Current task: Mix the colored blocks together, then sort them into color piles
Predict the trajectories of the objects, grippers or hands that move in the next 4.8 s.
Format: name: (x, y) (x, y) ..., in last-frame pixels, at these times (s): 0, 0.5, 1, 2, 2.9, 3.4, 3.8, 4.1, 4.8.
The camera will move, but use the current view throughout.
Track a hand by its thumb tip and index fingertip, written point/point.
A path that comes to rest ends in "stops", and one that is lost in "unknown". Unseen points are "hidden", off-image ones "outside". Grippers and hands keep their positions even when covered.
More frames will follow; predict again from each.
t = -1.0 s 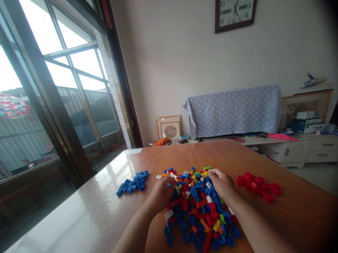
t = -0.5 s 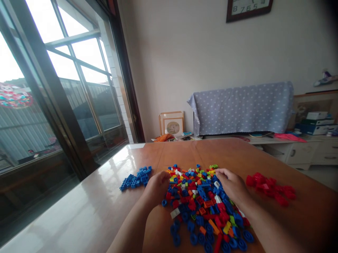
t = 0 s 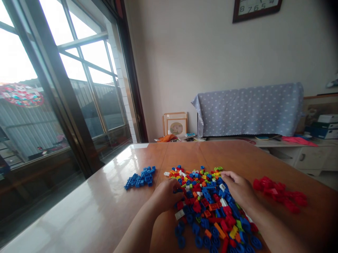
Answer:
small blue block: (176, 189) (159, 179) (144, 170) (146, 170) hidden hidden hidden hidden hidden
left hand: (181, 196)/(182, 192) (173, 177)/(174, 178) (146, 169)/(144, 167) (146, 170)/(144, 168) (185, 183)/(185, 177) (202, 208)/(197, 181) (193, 190)/(195, 182) (194, 190)/(198, 181) (198, 197)/(202, 188)
right hand: (223, 175)/(221, 174) (224, 176)/(221, 175) (224, 176)/(221, 175) (225, 175)/(222, 175) (224, 174)/(222, 174) (214, 181)/(211, 174) (215, 176)/(210, 173) (208, 188)/(213, 191) (202, 196)/(198, 191)

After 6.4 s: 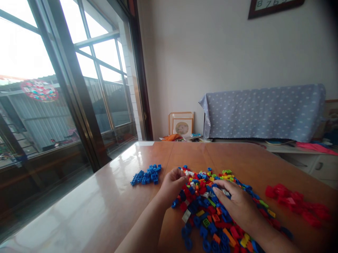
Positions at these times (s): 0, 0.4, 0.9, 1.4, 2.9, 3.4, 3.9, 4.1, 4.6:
small blue block: hidden hidden hidden hidden (225, 203) (212, 190) (163, 173) (149, 168) hidden
left hand: (189, 179)/(184, 180) (192, 191)/(194, 190) (207, 195)/(205, 190) (156, 170)/(156, 168) (200, 190)/(196, 179) (211, 205)/(213, 187) (181, 175)/(179, 174) (154, 165)/(151, 166) (144, 171)/(141, 172)
right hand: (216, 189)/(214, 184) (217, 189)/(213, 181) (210, 198)/(203, 182) (215, 190)/(211, 179) (226, 209)/(225, 205) (215, 191)/(213, 192) (220, 186)/(217, 182) (220, 186)/(217, 185) (221, 186)/(217, 189)

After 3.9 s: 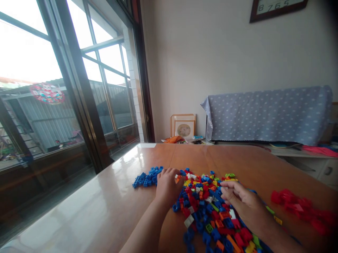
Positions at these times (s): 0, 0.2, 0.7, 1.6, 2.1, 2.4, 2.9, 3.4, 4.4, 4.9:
small blue block: (165, 175) (151, 170) hidden hidden hidden hidden hidden hidden hidden hidden
left hand: (183, 177)/(182, 177) (156, 167)/(153, 168) (146, 173)/(143, 174) (168, 172)/(168, 171) (186, 182)/(182, 177) (179, 178)/(175, 177) (187, 175)/(188, 184) (198, 182)/(200, 190) (204, 190)/(202, 178) (206, 192)/(204, 186)
right hand: (224, 190)/(220, 186) (223, 190)/(220, 189) (225, 190)/(220, 193) (223, 191)/(218, 187) (226, 189)/(222, 186) (225, 190)/(222, 188) (226, 189)/(221, 186) (214, 205)/(209, 189) (226, 191)/(222, 189) (225, 191)/(221, 189)

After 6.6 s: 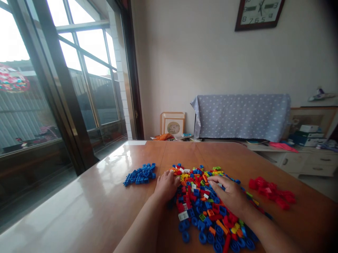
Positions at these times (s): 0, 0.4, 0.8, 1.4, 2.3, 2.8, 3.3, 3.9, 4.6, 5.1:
left hand: (180, 178)/(178, 176) (188, 179)/(189, 182) (161, 161)/(163, 166) (171, 167)/(172, 171) (197, 191)/(191, 176) (209, 214)/(197, 179) (207, 210)/(196, 179) (205, 205)/(195, 179) (206, 207)/(196, 180) (207, 208)/(198, 181)
right hand: (212, 183)/(208, 181) (205, 175)/(202, 173) (175, 173)/(174, 166) (184, 174)/(182, 173) (212, 162)/(211, 161) (195, 169)/(198, 170) (201, 175)/(198, 173) (236, 170)/(231, 166) (223, 179)/(217, 175) (221, 176)/(213, 172)

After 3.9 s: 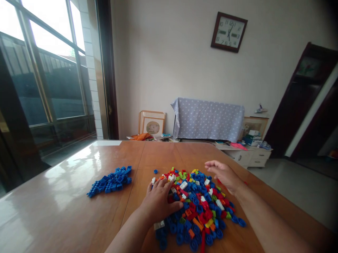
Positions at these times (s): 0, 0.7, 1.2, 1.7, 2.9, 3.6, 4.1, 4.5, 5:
small blue block: hidden hidden hidden (200, 187) (189, 180) (114, 174) hidden hidden hidden
left hand: (183, 206)/(174, 181) (184, 208)/(175, 181) (185, 209)/(177, 183) (196, 215)/(190, 184) (190, 199)/(191, 194) (121, 170)/(117, 171) (128, 167)/(126, 167) (164, 176)/(165, 176) (172, 178)/(173, 179)
right hand: (210, 169)/(206, 165) (199, 177)/(194, 175) (198, 175)/(191, 172) (195, 188)/(193, 184) (192, 184)/(191, 192) (200, 176)/(199, 181) (204, 174)/(200, 173) (197, 183)/(192, 176) (197, 190)/(190, 177)

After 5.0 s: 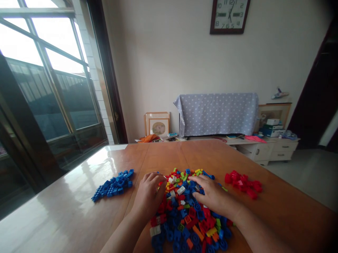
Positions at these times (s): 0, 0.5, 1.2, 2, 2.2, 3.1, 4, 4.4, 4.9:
small blue block: hidden (193, 188) (184, 192) (110, 180) (109, 182) hidden hidden hidden hidden
small blue block: hidden hidden hidden (195, 181) (195, 181) (186, 187) (138, 183) (140, 181) (134, 177)
left hand: (166, 182)/(168, 183) (172, 186)/(175, 188) (181, 195)/(184, 193) (113, 177)/(110, 177) (112, 181)/(108, 179) (185, 201)/(184, 196) (135, 181)/(135, 177) (152, 184)/(154, 182) (145, 180)/(141, 176)
right hand: (197, 193)/(188, 179) (197, 193)/(190, 185) (187, 198)/(181, 189) (193, 185)/(192, 178) (194, 184)/(192, 178) (184, 193)/(180, 186) (193, 183)/(192, 179) stops

